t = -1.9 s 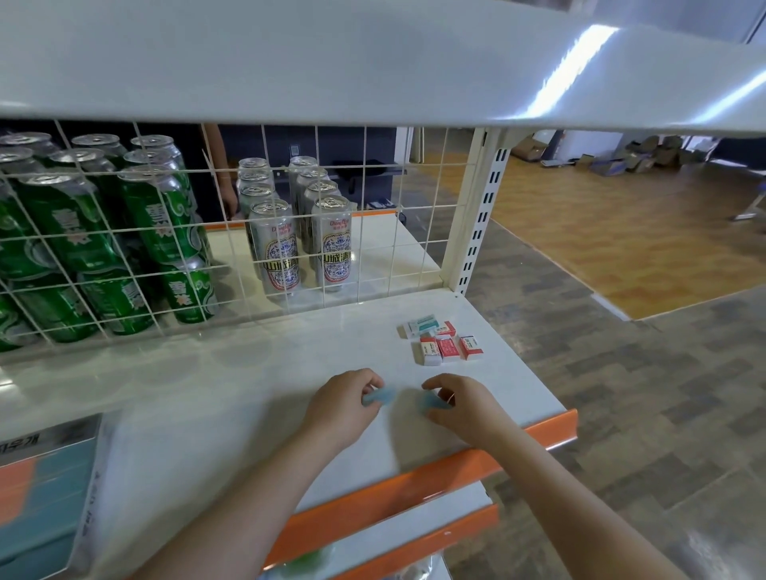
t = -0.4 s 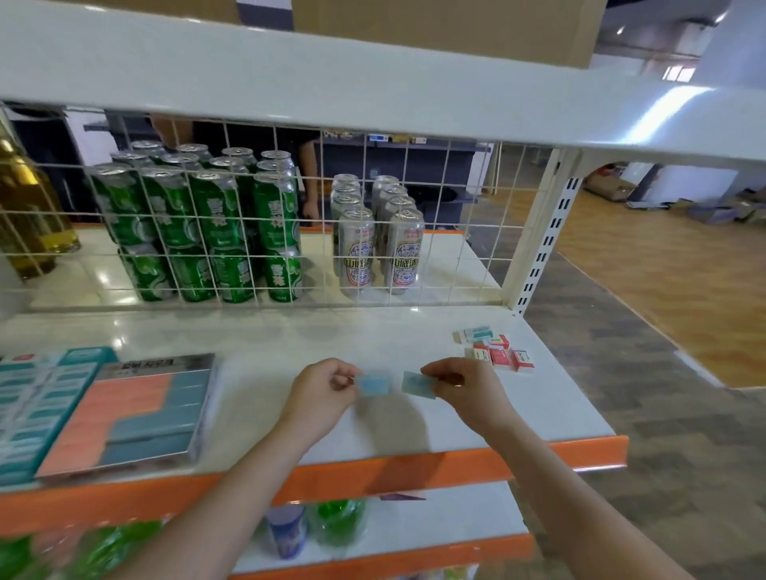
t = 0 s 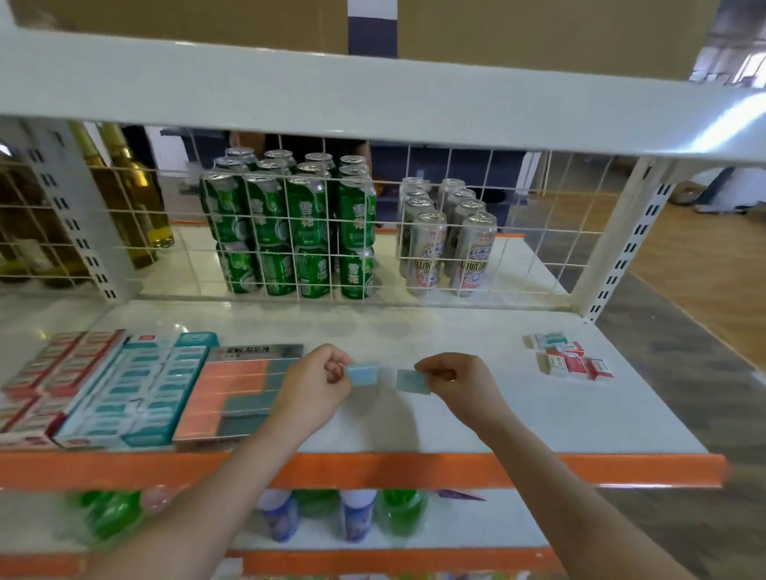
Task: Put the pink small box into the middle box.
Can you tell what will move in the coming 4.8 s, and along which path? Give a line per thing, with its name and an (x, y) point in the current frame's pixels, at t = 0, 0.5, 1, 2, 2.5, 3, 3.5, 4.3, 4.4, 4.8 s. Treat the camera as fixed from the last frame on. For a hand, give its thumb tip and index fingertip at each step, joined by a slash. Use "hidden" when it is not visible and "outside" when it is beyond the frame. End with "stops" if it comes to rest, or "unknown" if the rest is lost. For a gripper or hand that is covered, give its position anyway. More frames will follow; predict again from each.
plain blue eraser: (361, 374) (253, 405) (241, 404) hidden hidden hidden hidden hidden hidden hidden
plain blue eraser: (413, 381) (306, 400) (272, 401) hidden hidden hidden hidden hidden hidden hidden
red and white small eraser box: (557, 364) (557, 364) (557, 364) (557, 364) (557, 364) (557, 364) (557, 364) (493, 379) (479, 381) (467, 384)
red and white small eraser box: (598, 368) (598, 368) (598, 368) (598, 368) (598, 368) (598, 368) (603, 369) (577, 400) (562, 400) (540, 400)
left hand: (345, 377)/(354, 367) (238, 401)/(248, 387) (227, 408)/(236, 390) (255, 403)/(260, 399) (401, 393)/(401, 392) (529, 389)/(524, 352) (573, 380)/(567, 357) (508, 396)/(492, 391) (493, 392)/(476, 391) (468, 388)/(456, 373)
right hand: (435, 378)/(416, 367) (327, 391)/(312, 382) (297, 398)/(285, 389) (311, 411)/(308, 399) (485, 400)/(477, 385) (600, 394)/(594, 367) (601, 376)/(591, 360) (573, 399)/(568, 398) (558, 398)/(554, 398) (544, 404)/(548, 384)

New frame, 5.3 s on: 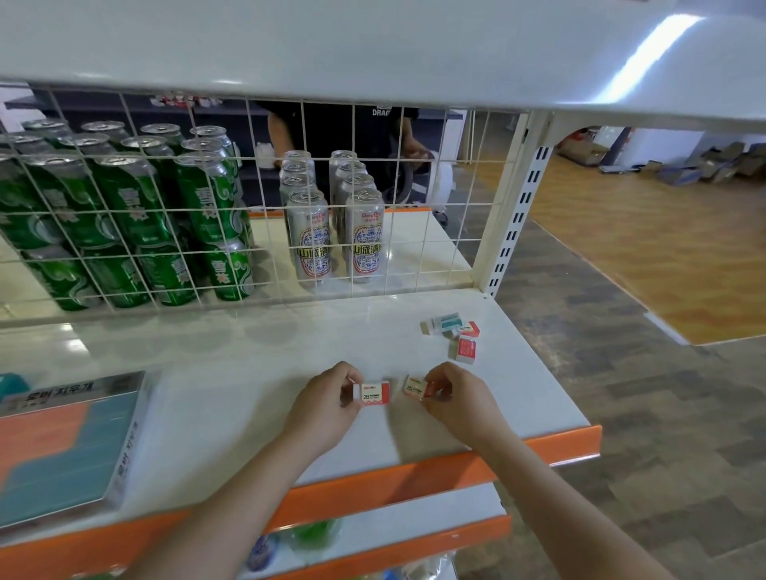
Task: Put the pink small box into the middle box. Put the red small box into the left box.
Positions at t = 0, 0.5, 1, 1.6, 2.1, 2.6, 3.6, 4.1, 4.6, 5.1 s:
red and white small eraser box: (372, 392) (357, 380) (357, 398) (268, 402) outside outside outside outside outside hidden
red and white small eraser box: (415, 387) (414, 376) (402, 394) (318, 392) (66, 416) outside outside outside outside hidden
left hand: (357, 400)/(363, 386) (340, 387)/(347, 372) (340, 404)/(347, 388) (251, 409)/(252, 393) outside outside outside outside outside (246, 406)/(258, 399)
right hand: (420, 394)/(424, 382) (429, 378)/(413, 363) (421, 393)/(403, 380) (333, 390)/(320, 378) (92, 412)/(67, 404) outside outside outside (91, 418)/(88, 405) (357, 404)/(348, 388)

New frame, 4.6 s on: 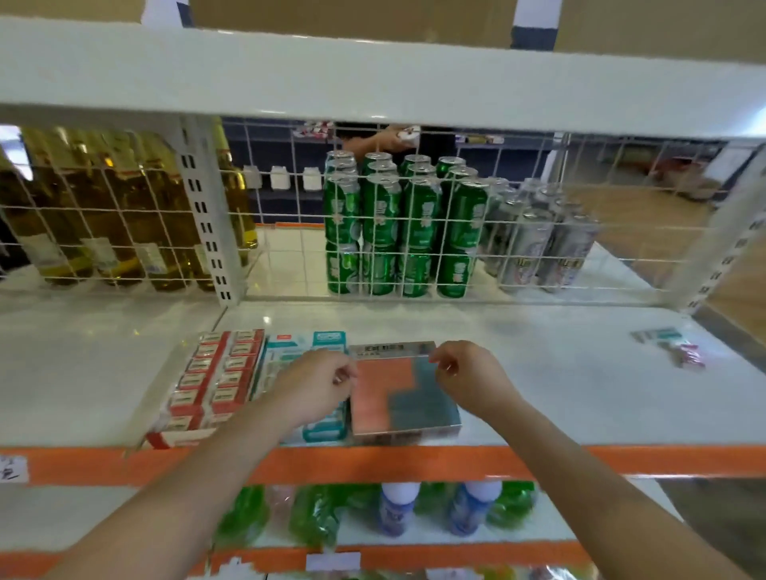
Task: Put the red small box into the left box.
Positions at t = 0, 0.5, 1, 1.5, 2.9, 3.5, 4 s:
red and white small eraser box: (688, 356) (688, 356) (688, 356) (692, 358) (583, 369) (566, 347) (567, 353)
red and white small eraser box: (682, 344) (682, 344) (682, 344) (682, 344) (655, 387) (652, 387) (649, 390)
left hand: (357, 375)/(361, 369) (551, 374)/(545, 372) (686, 379)/(669, 344) (721, 384)/(705, 351) (604, 374)/(579, 361) (570, 339)/(557, 340) (566, 348)/(568, 344)
right hand: (443, 366)/(428, 357) (637, 388)/(615, 375) (743, 381)/(732, 359) (747, 368)/(735, 348) (657, 381)/(652, 366) (649, 387)/(654, 379) (661, 390)/(647, 377)

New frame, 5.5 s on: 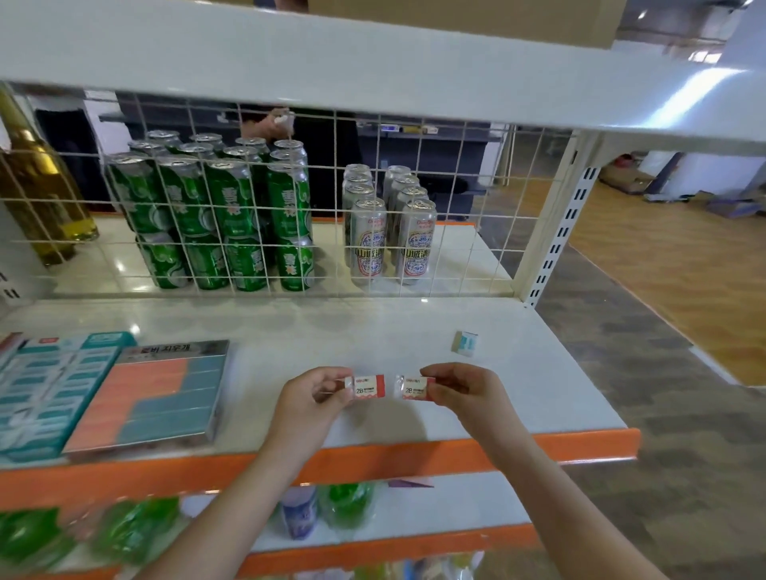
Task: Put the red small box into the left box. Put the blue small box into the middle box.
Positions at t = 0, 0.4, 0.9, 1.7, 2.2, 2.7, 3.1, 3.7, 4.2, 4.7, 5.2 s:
red and white small eraser box: (365, 386) (311, 393) (93, 385) outside outside outside outside stops
red and white small eraser box: (413, 386) (357, 387) (152, 381) outside outside outside outside stops
teal and white small eraser box: (466, 343) (466, 343) (466, 343) (466, 343) (466, 343) (466, 343) (466, 343) (466, 343) (468, 343) (449, 342) (427, 350)
left hand: (350, 390)/(356, 375) (295, 398)/(297, 380) (67, 385)/(57, 370) outside outside outside outside/(22, 385) (301, 380)/(307, 381) (364, 365)/(367, 356) (363, 376)/(365, 369) (355, 368)/(361, 359)
right hand: (430, 389)/(418, 375) (374, 390)/(361, 376) (165, 380)/(143, 370) outside outside outside (107, 392)/(107, 376) (391, 385)/(391, 369) (467, 346)/(484, 338) (460, 348)/(460, 341) (443, 350)/(436, 339)

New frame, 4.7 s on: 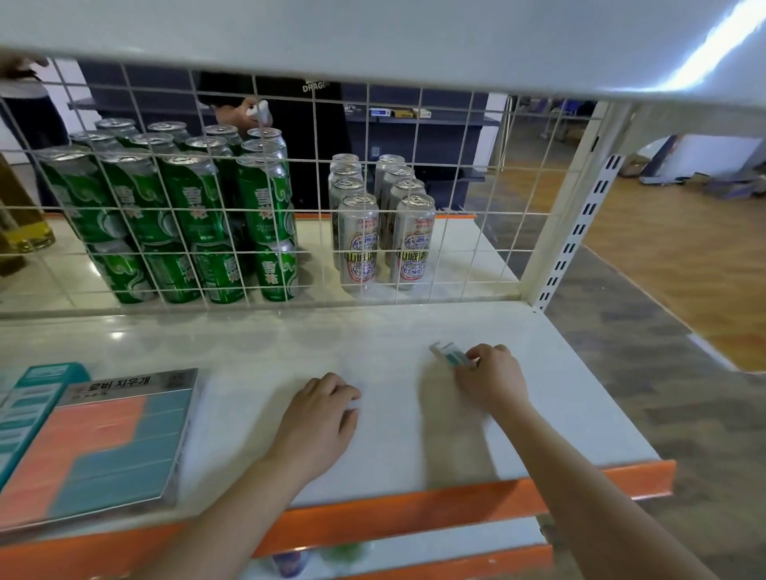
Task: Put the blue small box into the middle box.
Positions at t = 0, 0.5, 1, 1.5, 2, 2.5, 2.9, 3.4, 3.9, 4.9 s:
teal and white small eraser box: (452, 355) (428, 368) (377, 384) (249, 401) (141, 437) (39, 464) outside outside outside outside
left hand: (357, 407)/(359, 395) (346, 397)/(353, 384) (307, 416)/(318, 409) (122, 412)/(144, 378) (3, 465)/(36, 426) outside outside outside outside outside
right hand: (466, 366)/(466, 357) (448, 372)/(440, 358) (403, 385)/(388, 375) (276, 401)/(261, 389) (164, 430)/(156, 419) (60, 452)/(49, 441) (13, 445)/outside outside outside (32, 400)/(58, 365)

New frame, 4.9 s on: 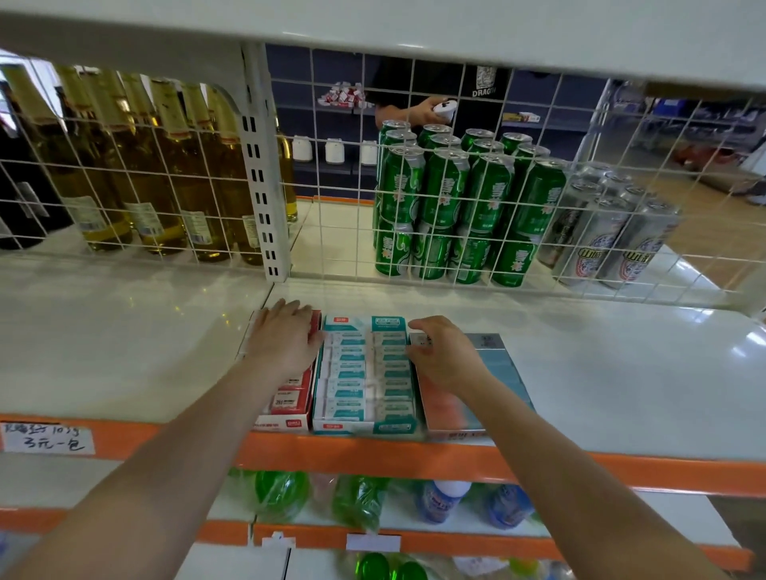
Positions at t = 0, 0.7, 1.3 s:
left hand: (325, 324)/(310, 298) (337, 324)/(335, 304) (332, 325)/(326, 305)
right hand: (407, 340)/(407, 316) (392, 333)/(397, 318) (449, 342)/(455, 333)

